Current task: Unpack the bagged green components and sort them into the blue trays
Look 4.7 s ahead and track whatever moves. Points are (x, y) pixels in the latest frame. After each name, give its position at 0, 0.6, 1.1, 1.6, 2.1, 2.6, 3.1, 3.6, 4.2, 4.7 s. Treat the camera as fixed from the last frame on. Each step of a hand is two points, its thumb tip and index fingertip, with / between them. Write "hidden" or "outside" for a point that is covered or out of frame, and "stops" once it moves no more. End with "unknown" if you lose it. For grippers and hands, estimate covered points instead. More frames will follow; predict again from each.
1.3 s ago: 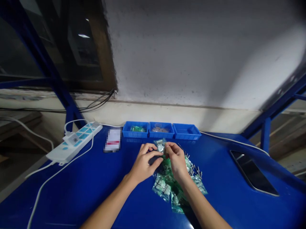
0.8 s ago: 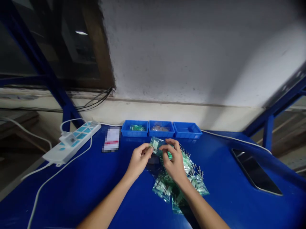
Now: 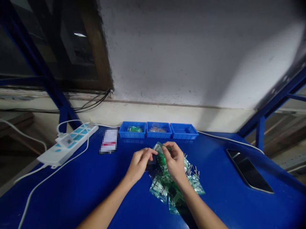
small green component bag: (159, 149) (156, 148) (159, 149) (160, 148) (157, 153) (150, 146) (150, 145) (154, 150) (155, 145) (154, 146)
left hand: (151, 148)/(158, 154) (152, 151)/(154, 148) (149, 155)/(152, 156) (150, 150)/(148, 152) (153, 151)/(154, 154) (147, 146)/(145, 146) (147, 147)/(144, 135) (145, 150)/(154, 152) (151, 150)/(153, 148) (147, 144)/(153, 150)
right hand: (164, 147)/(163, 147) (162, 145)/(157, 151) (162, 147)/(163, 147) (166, 150)/(163, 152) (162, 154)/(157, 159) (165, 148)/(161, 148) (160, 149)/(158, 151) (159, 149)/(161, 141) (161, 150)/(157, 150) (160, 149)/(158, 148)

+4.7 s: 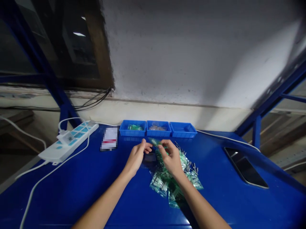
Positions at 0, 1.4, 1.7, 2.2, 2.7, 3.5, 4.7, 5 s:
small green component bag: (154, 142) (153, 140) (157, 142) (155, 148) (156, 148) (155, 144) (155, 142) (143, 136)
left hand: (147, 141)/(153, 147) (150, 144)/(150, 141) (152, 149)/(157, 148) (150, 144)/(151, 142) (150, 145)/(154, 145) (151, 146)/(154, 143) (151, 145)/(151, 135) (138, 140)/(140, 137)
right hand: (161, 145)/(159, 144) (160, 143)/(156, 143) (162, 141)/(161, 146) (161, 147)/(158, 143) (158, 144)/(159, 142) (161, 143)/(156, 149) (159, 144)/(156, 149) (157, 150)/(151, 147)

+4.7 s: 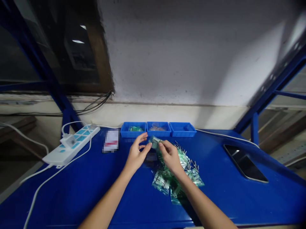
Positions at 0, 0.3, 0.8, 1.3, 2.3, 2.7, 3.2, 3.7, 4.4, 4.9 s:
small green component bag: (155, 142) (143, 135) hidden hidden hidden hidden hidden hidden hidden hidden
small green component bag: hidden hidden hidden hidden (161, 142) (152, 149) (151, 145) (154, 146) (155, 147) (157, 146)
left hand: (152, 144)/(151, 135) (139, 140)/(140, 136) (136, 137)/(135, 133) (158, 161)/(154, 144) (157, 150)/(160, 150) (150, 143)/(152, 142) (147, 142)/(146, 136) (155, 147)/(154, 142) (157, 148)/(156, 146) (152, 146)/(153, 147)
right hand: (159, 143)/(156, 148) (157, 149)/(152, 147) (165, 142)/(161, 143) (169, 139)/(165, 138) (162, 141)/(163, 145) (156, 152)/(151, 146) (156, 146)/(156, 143) (158, 144)/(163, 150) (159, 146)/(161, 152) (165, 140)/(161, 141)

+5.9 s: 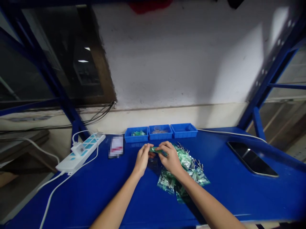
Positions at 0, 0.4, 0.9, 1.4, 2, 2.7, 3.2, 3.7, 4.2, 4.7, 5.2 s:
small green component bag: (155, 150) (155, 147) (155, 148) (156, 147) (154, 148) (155, 144) (154, 144) (154, 143) (156, 144) (155, 147) (156, 148)
left hand: (150, 144)/(153, 145) (153, 149)/(149, 140) (153, 150)/(152, 147) (150, 147)/(150, 144) (150, 147)/(149, 145) (152, 146)/(150, 140) (151, 145)/(151, 142) (151, 146)/(149, 139) (152, 145)/(150, 143) (153, 149)/(149, 140) (149, 147)/(152, 146)
right hand: (161, 153)/(155, 151) (159, 148)/(161, 140) (161, 148)/(158, 147) (161, 148)/(162, 141) (160, 148)/(160, 148) (160, 145)/(158, 141) (160, 145)/(158, 144) (159, 145)/(158, 139) (160, 144)/(159, 143) (160, 147)/(160, 139) (161, 149)/(159, 148)

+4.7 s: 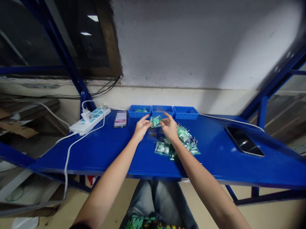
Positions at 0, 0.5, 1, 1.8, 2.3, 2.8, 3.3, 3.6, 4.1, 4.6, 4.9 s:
left hand: (153, 123)/(151, 115) (150, 120)/(153, 120) (153, 123)/(153, 121) (149, 119)/(153, 122) (152, 121)/(152, 120) (151, 120)/(154, 122) (155, 123)/(154, 121) (155, 126)/(157, 125) (153, 121)/(155, 120) (155, 122)/(158, 123) (152, 118)/(154, 121)
right hand: (161, 121)/(161, 115) (161, 123)/(159, 122) (163, 123)/(161, 122) (164, 124)/(161, 124) (162, 122)/(159, 124) (161, 123)/(160, 122) (163, 121)/(160, 124) (161, 121)/(161, 123) (162, 123)/(159, 122) (161, 122)/(160, 122) (159, 125)/(155, 123)

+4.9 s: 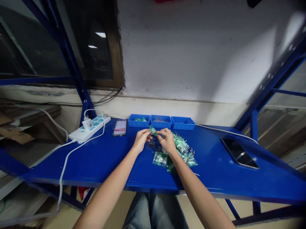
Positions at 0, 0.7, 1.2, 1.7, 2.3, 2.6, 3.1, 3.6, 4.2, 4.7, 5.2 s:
small green component bag: (153, 131) (161, 129) (156, 129) (160, 130) (157, 130) (157, 126) (143, 123) (140, 93) hidden hidden hidden
small clear bag of metal parts: hidden hidden hidden hidden hidden hidden (150, 137) (150, 137) (150, 137) (155, 130) (162, 128)
left hand: (151, 128)/(153, 131) (156, 137)/(160, 133) (154, 132)/(154, 130) (154, 132)/(156, 133) (155, 133)/(157, 131) (154, 129)/(154, 125) (144, 125)/(140, 121) (138, 98)/(137, 97) (149, 138)/(149, 137) (151, 129)/(154, 128) (155, 133)/(159, 133)
right hand: (158, 134)/(154, 133) (162, 130)/(159, 131) (160, 136)/(156, 132) (160, 130)/(158, 133) (161, 130)/(158, 132) (162, 130)/(159, 127) (163, 128)/(161, 127) (164, 130)/(162, 132) (168, 130)/(167, 132) (161, 131)/(160, 127) (165, 128)/(167, 123)

